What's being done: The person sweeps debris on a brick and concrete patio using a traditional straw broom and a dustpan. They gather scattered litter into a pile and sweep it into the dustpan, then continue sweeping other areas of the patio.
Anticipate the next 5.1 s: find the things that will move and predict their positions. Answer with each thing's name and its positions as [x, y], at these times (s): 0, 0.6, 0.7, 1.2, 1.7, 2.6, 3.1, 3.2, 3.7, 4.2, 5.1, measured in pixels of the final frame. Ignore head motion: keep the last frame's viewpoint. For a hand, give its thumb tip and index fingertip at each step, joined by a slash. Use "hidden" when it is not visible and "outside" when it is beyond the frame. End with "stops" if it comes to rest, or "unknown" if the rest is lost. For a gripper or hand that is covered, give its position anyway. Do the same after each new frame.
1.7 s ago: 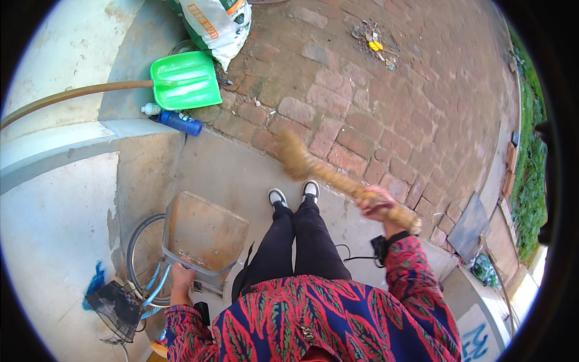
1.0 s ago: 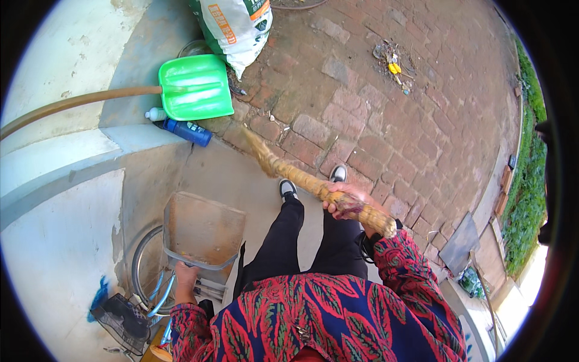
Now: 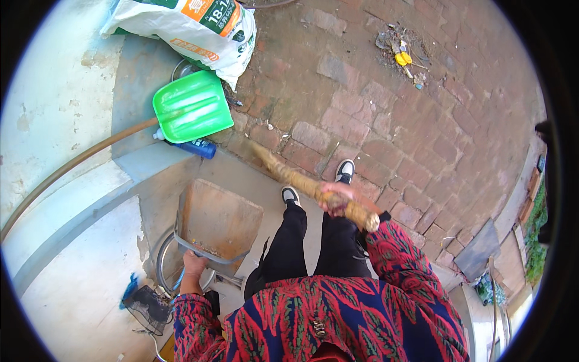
straw broom: [303, 184] [363, 108] [313, 102] [381, 89] [336, 51] [396, 130] [380, 221] [357, 225] [392, 145] [383, 213] [358, 245]
metal dustpan with grey handle: [218, 226] [212, 194] [211, 175] [218, 134] [214, 136] [243, 73] [282, 26] [285, 18] [281, 11] [285, 9] [344, 32]
left hand: [206, 255]/[201, 252] [197, 221]/[193, 215] [197, 201]/[195, 194] [195, 162]/[191, 158] [191, 164]/[186, 158] [203, 97]/[202, 87] [249, 32]/[252, 25] [251, 23]/[256, 17] [247, 9]/[254, 3] [243, 9]/[250, 0] [304, 12]/[316, 3]
right hand: [333, 190]/[325, 185] [400, 154]/[391, 139] [347, 126]/[337, 123] [414, 122]/[399, 120] [354, 63]/[342, 66] [413, 163]/[403, 155] [366, 256]/[360, 243] [350, 241]/[345, 232] [374, 161]/[373, 155] [376, 209]/[368, 207] [339, 259]/[338, 246]

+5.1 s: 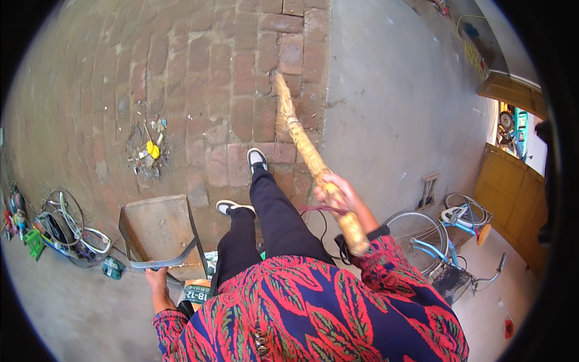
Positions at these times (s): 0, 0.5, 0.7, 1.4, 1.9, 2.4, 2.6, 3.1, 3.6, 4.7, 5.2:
straw broom: [308, 152] [304, 161] [275, 169] [270, 141] [243, 102] [274, 59] [209, 95] [283, 41] [179, 76] outside outside
metal dustpan with grey handle: [161, 234] [149, 218] [140, 208] [114, 171] [116, 173] [133, 170] [138, 175] [134, 186] [122, 176] [163, 102] [169, 120]
left hand: [166, 266]/[157, 263] [153, 252]/[144, 247] [141, 241]/[134, 238] [108, 203]/[103, 195] [113, 205]/[108, 197] [133, 205]/[126, 200] [139, 209]/[131, 205] [140, 216]/[133, 210] [128, 207]/[121, 202] [162, 136]/[153, 133] [175, 150]/[164, 151]
right hand: [323, 179]/[318, 170] [310, 195]/[311, 180] [305, 215]/[299, 196] [274, 181]/[277, 168] [249, 139]/[253, 125] [268, 93]/[277, 78] [221, 126]/[225, 109] [286, 72]/[297, 61] [201, 96]/[204, 89] outside outside

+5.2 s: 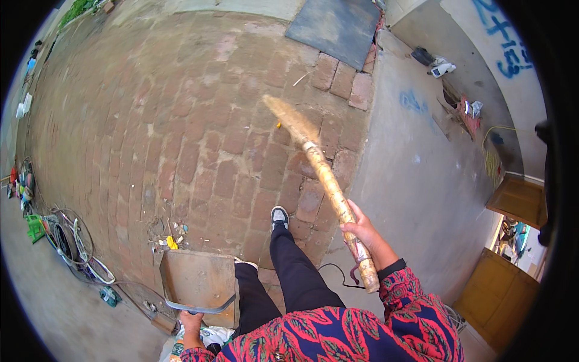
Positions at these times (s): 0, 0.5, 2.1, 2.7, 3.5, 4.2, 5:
straw broom: [324, 172] [266, 199] [154, 250] [131, 251] [122, 206] [116, 188] [140, 255]
metal dustpan with grey handle: [199, 283] [204, 290] [218, 333] [230, 330] [227, 333] [191, 312] [215, 312]
left hand: [203, 311]/[195, 308] [209, 318]/[203, 316] [233, 349]/[232, 350] [248, 345]/[246, 346] [243, 345]/[242, 345] [203, 329]/[202, 329] [228, 327]/[234, 327]
right hand: [342, 227]/[350, 201] [272, 242]/[281, 216] [169, 267]/[164, 246] [141, 259]/[139, 243] [134, 217]/[131, 201] [125, 197]/[129, 180] [144, 262]/[147, 251]

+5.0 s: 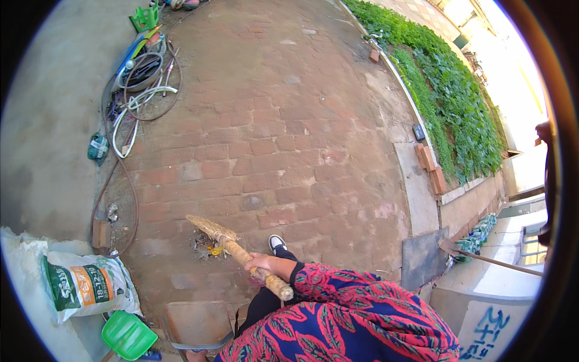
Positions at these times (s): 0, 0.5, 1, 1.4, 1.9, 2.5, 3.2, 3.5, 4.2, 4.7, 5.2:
straw broom: [239, 253] [312, 174] [358, 154] [303, 168] [233, 238] [199, 213] [191, 233] [228, 231] [229, 240] [213, 253] [271, 289]
metal dustpan with grey handle: [199, 324] [198, 317] [215, 283] [230, 293] [251, 337] [285, 329] [301, 298] [322, 292] [345, 283] [343, 258] [368, 267]
left hand: [202, 345]/[200, 346] [208, 342]/[202, 340] [223, 316]/[211, 312] [242, 321]/[231, 317] [272, 352]/[264, 354] [307, 337]/[302, 341] [331, 300]/[326, 305] [348, 290]/[346, 296] [369, 273]/[370, 279] [363, 246]/[365, 255] [391, 256]/[390, 262]
right hand: [245, 269]/[244, 256] [316, 191]/[318, 189] [355, 160]/[353, 165] [305, 189]/[307, 180] [252, 250]/[245, 241] [218, 221]/[209, 210] [211, 226]/[195, 221] [252, 216]/[231, 214] [249, 222]/[229, 223] [226, 229]/[214, 234] [264, 280]/[271, 280]

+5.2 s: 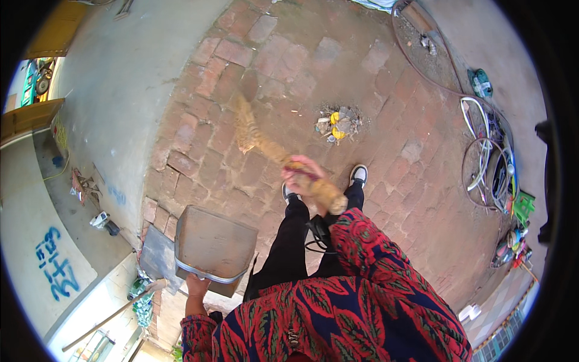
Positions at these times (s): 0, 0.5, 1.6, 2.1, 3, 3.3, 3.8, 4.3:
straw broom: [279, 156] [375, 168] [410, 166] [398, 198] [406, 176] [407, 179] [427, 106] [399, 101]
metal dustpan with grey handle: [214, 248] [219, 221] [274, 260] [280, 277] [343, 208] [336, 208] [339, 186] [349, 169]
pile of litter with yellow scraps: [337, 124] [358, 119] hidden [351, 121] stops
left hand: [211, 279]/[204, 272] [210, 254]/[204, 246] [275, 291]/[265, 285] [283, 302]/[272, 300] [344, 234]/[335, 231] [342, 228]/[332, 226] [352, 196]/[343, 197] [359, 172]/[349, 176]
right hand: [295, 157]/[290, 165] [402, 193]/[390, 196] [432, 174]/[425, 180] [429, 201]/[421, 199] [426, 199]/[425, 196] [445, 212]/[440, 203] [456, 155]/[448, 145] [417, 130]/[418, 125]

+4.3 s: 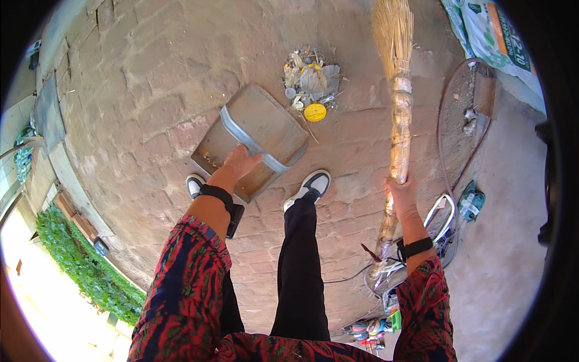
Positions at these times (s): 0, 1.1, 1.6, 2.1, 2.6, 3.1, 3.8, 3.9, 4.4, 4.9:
straw broom: [401, 122] [330, 159] [397, 177] [313, 182] [319, 186] [412, 193] [360, 112] [345, 118] [353, 180] [356, 199]
metal dustpan with grey handle: [252, 140] [258, 121] [259, 119] [256, 119] [260, 122] [265, 121] [221, 119] [216, 132] [214, 168] [220, 157]
pile of litter with yellow scraps: [311, 83] [285, 105] [282, 118] [261, 111] [266, 110] [263, 124] [223, 140] [219, 150] [223, 180] [216, 169]
left hand: [261, 155]/[246, 149] [274, 137]/[256, 134] [272, 137]/[256, 134] [271, 137]/[256, 134] [270, 138]/[254, 135] [259, 132]/[249, 142] [202, 151]/[204, 159] [199, 162]/[202, 169] [209, 198]/[210, 205] [220, 194]/[216, 192]
right hand: [387, 178]/[393, 173] [358, 237]/[365, 204] [380, 258]/[395, 233] [352, 290]/[360, 256] [345, 281]/[354, 246] [381, 291]/[392, 269] [371, 193]/[387, 146] [361, 190]/[370, 141] [368, 274]/[377, 228] [372, 268]/[372, 231]

